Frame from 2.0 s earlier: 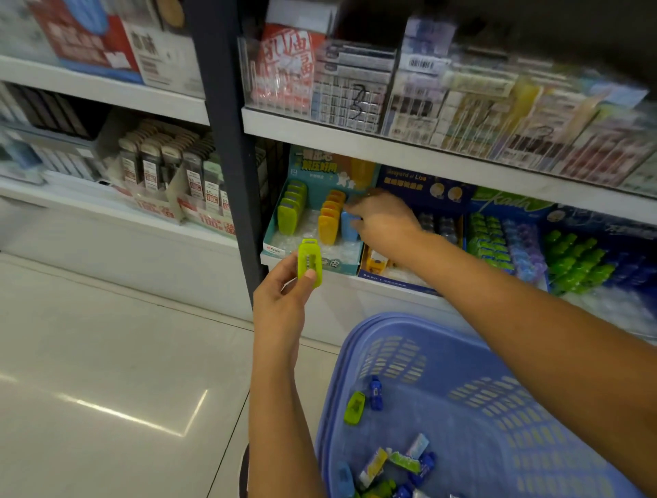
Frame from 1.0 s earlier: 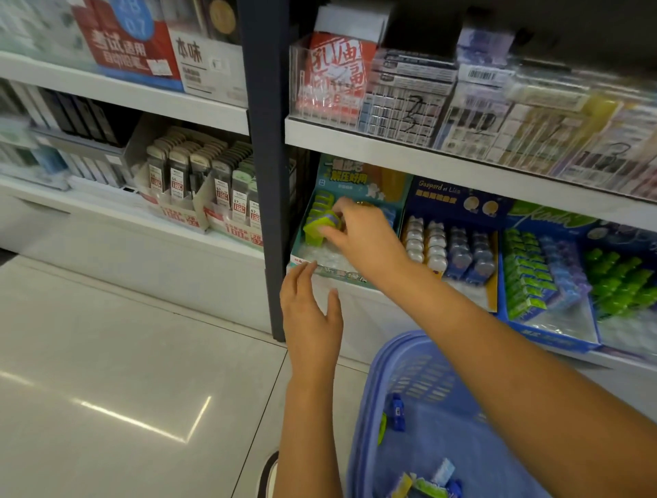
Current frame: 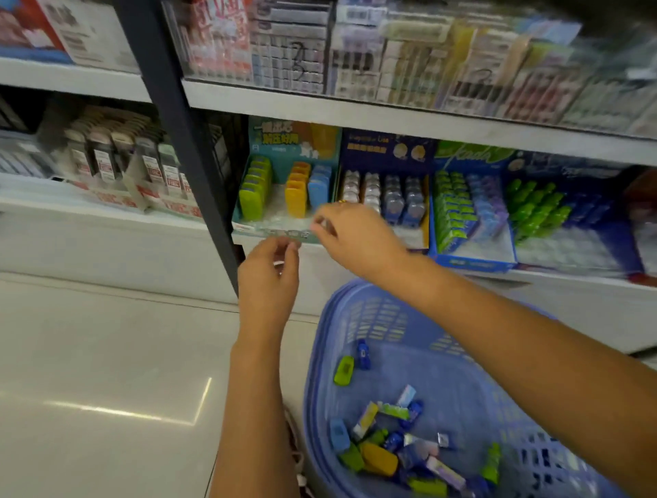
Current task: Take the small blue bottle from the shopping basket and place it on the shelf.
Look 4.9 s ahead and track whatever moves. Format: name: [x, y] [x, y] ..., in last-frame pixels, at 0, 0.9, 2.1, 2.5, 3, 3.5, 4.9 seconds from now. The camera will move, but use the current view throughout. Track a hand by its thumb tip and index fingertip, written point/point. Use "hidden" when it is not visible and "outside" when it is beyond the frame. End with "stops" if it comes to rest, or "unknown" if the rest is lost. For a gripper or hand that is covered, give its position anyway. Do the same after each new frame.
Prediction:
blue bottle with clear round cap: hidden hidden [421, 273] [416, 223] [411, 222] [411, 224] hidden
blue bottle with clear round cap: hidden hidden [402, 292] [376, 255] [376, 261] [394, 251] [395, 221]
left hand: [290, 242]/[296, 237] [414, 468]/[398, 442] [414, 263]/[431, 275] [404, 246]/[403, 246] [371, 245]/[387, 248] [398, 257]/[393, 245] [400, 275]/[406, 263]
right hand: [313, 223]/[316, 223] [452, 445]/[440, 426] [440, 271]/[410, 260] [427, 216]/[429, 204] [411, 218]/[406, 203] [416, 213]/[414, 204] [411, 246]/[411, 233]

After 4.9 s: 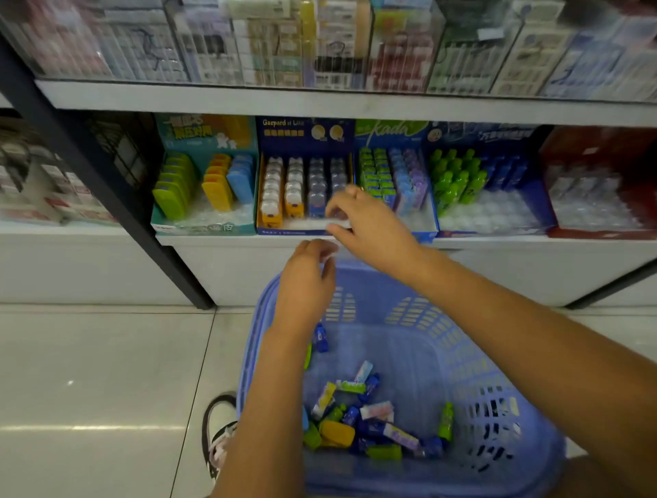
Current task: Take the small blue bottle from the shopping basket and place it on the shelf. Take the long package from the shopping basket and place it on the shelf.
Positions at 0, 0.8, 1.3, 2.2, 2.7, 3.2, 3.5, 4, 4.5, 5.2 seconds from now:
light blue and pink long package: [363, 372] [378, 335] [388, 309] [420, 201] [402, 210] stops
small blue bottle: [370, 387] [380, 348] [388, 320] [385, 259] [396, 250] [429, 225] [516, 192] [491, 185] hidden hidden
green long package: [351, 387] [358, 392] [359, 315] [354, 248] [363, 248] [380, 241] [425, 255] [429, 247] [437, 237] [408, 196]
left hand: [325, 256]/[331, 244] [351, 380]/[348, 374] [384, 306]/[381, 325] [380, 243]/[383, 255] [394, 239]/[389, 249] [414, 226]/[430, 229] [434, 219]/[456, 234] [431, 242]/[445, 239] [449, 244]/[443, 224] [403, 226]/[390, 188]
right hand: [329, 227]/[330, 214] [379, 388]/[368, 368] [377, 324]/[386, 312] [426, 199]/[428, 189] [404, 209]/[401, 197] [434, 235]/[442, 210] [519, 195]/[526, 177] [497, 186]/[490, 169] [488, 194]/[486, 184] [421, 189]/[418, 178]

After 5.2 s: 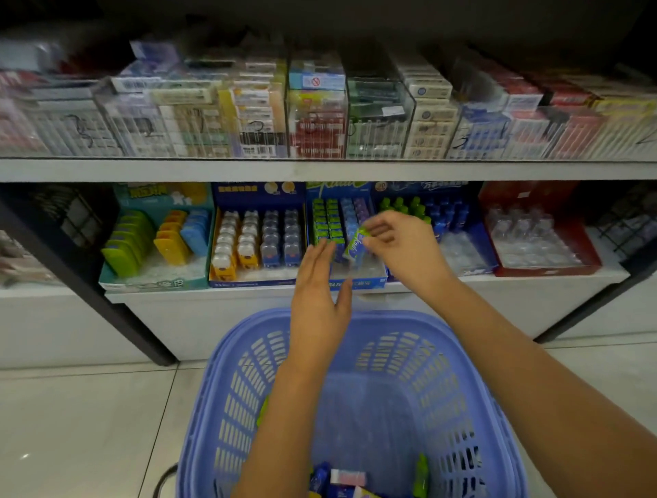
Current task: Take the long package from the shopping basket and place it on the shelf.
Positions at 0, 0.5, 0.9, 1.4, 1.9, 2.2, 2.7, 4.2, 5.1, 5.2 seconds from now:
green long package: [356, 244] [342, 253] [339, 259] stops
blue bottle with clear round cap: hidden hidden hidden hidden hidden hidden [373, 429] [269, 258] [269, 264] [269, 264]
purple and yellow long package: [365, 493] [365, 493] [365, 493] [365, 493] [365, 493] outside [374, 448] [253, 295] [374, 243] [372, 240]
pink and light blue long package: [348, 477] [348, 477] [348, 477] [348, 477] [353, 471] [342, 440] [352, 422] [237, 308] [321, 307] [320, 304]
left hand: [348, 275]/[334, 240] [334, 285]/[327, 245] [333, 287]/[330, 260] [342, 481]/[348, 458] [352, 470]/[338, 463] [342, 447]/[334, 463] [356, 440]/[357, 447] [258, 301]/[258, 292] [315, 287]/[336, 296] [316, 296]/[338, 295]
right hand: [363, 239]/[361, 229] [344, 244]/[341, 235] [341, 256]/[343, 245] outside/[385, 481] outside/[369, 487] outside/[375, 492] [366, 441]/[360, 424] [273, 268]/[263, 234] [380, 236]/[380, 231] [378, 234]/[377, 229]

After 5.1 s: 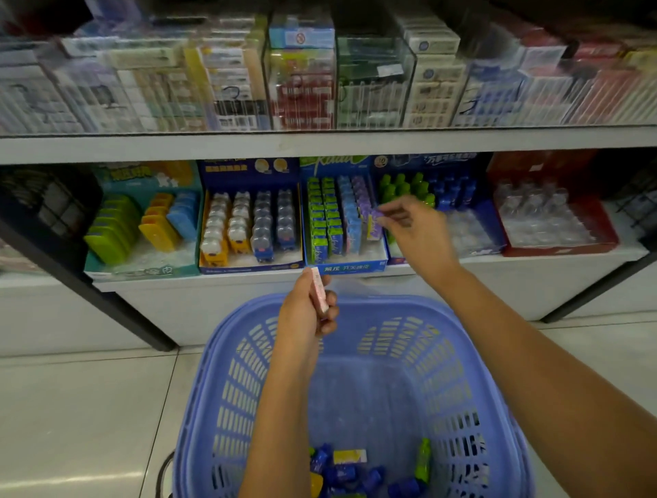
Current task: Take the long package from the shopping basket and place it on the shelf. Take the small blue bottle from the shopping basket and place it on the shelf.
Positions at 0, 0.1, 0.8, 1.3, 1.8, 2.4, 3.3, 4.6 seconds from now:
pink and light blue long package: [318, 292] [317, 289] [344, 278] [362, 236] [353, 242] stops
small green bottle: [423, 460] [423, 460] [423, 460] [423, 460] [423, 460] [423, 460] [389, 459] [417, 352]
small blue bottle: [407, 488] [407, 488] [407, 488] [407, 488] [407, 488] [407, 488] [407, 488] [404, 372]
left hand: [311, 272]/[333, 281] [312, 281]/[335, 280] [332, 277]/[348, 278] [350, 280]/[341, 249] [353, 285]/[341, 245] [350, 294]/[349, 264] [340, 470]/[339, 456] [392, 388]/[406, 358]
right hand: [380, 216]/[380, 210] [378, 214]/[377, 208] [355, 274]/[339, 247] [366, 229]/[364, 217] [353, 245]/[353, 231] [353, 254]/[354, 220] [400, 465]/[409, 466] [415, 380]/[420, 366]

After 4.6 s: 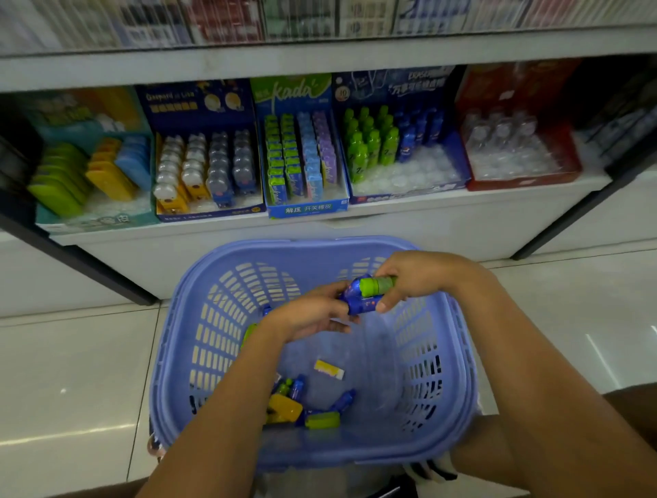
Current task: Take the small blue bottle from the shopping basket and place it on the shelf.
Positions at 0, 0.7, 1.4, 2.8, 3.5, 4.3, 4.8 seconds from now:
small green bottle: [376, 285] [405, 184] [388, 157] [377, 162] stops
small blue bottle: [364, 304] [357, 229] [347, 202] [346, 206] [379, 181] [429, 133] [424, 140]
small blue bottle: [351, 294] [332, 230] [323, 204] [324, 209] [352, 199] [386, 182] [388, 185]
left hand: [354, 320]/[369, 293] [350, 226]/[360, 231] [341, 201]/[349, 204] [346, 214]/[349, 206] [377, 200]/[376, 189] [387, 176]/[396, 194] [382, 186]/[393, 184]
right hand: [375, 311]/[380, 299] [405, 196]/[400, 187] [400, 159]/[383, 151] [376, 146]/[383, 136] [385, 176]/[380, 166] [431, 128]/[432, 113] [423, 139]/[421, 122]

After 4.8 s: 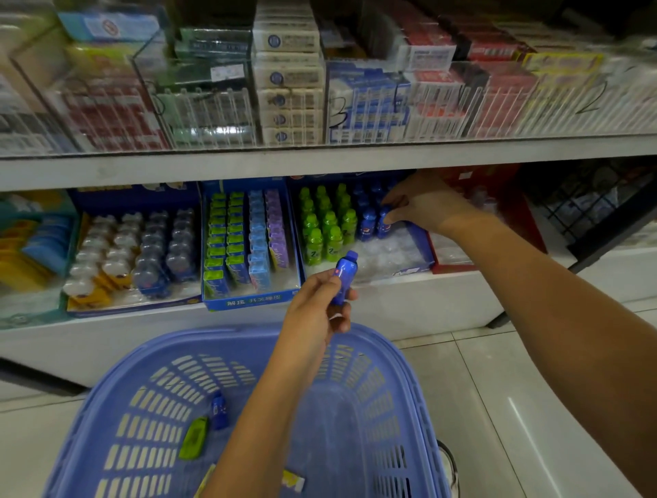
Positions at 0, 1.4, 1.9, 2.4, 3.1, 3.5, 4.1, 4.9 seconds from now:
small blue bottle: [344, 276] [403, 218] stops
small blue bottle: outside outside outside outside outside outside [216, 408] [189, 382]
small blue bottle: hidden hidden outside hidden hidden [204, 447] [152, 465] [145, 406]
small blue bottle: hidden hidden hidden hidden hidden hidden [228, 414] [231, 324]
left hand: [336, 278]/[348, 276] [389, 295]/[374, 257] [301, 365]/[306, 355] outside/[246, 484] [235, 439]/[232, 449] [238, 447]/[227, 462] [224, 408]/[238, 412] [232, 327]/[240, 330]
right hand: [384, 219]/[382, 200] [404, 222]/[399, 198] [343, 327]/[347, 308] outside outside outside [236, 404]/[234, 377] [269, 311]/[269, 306]

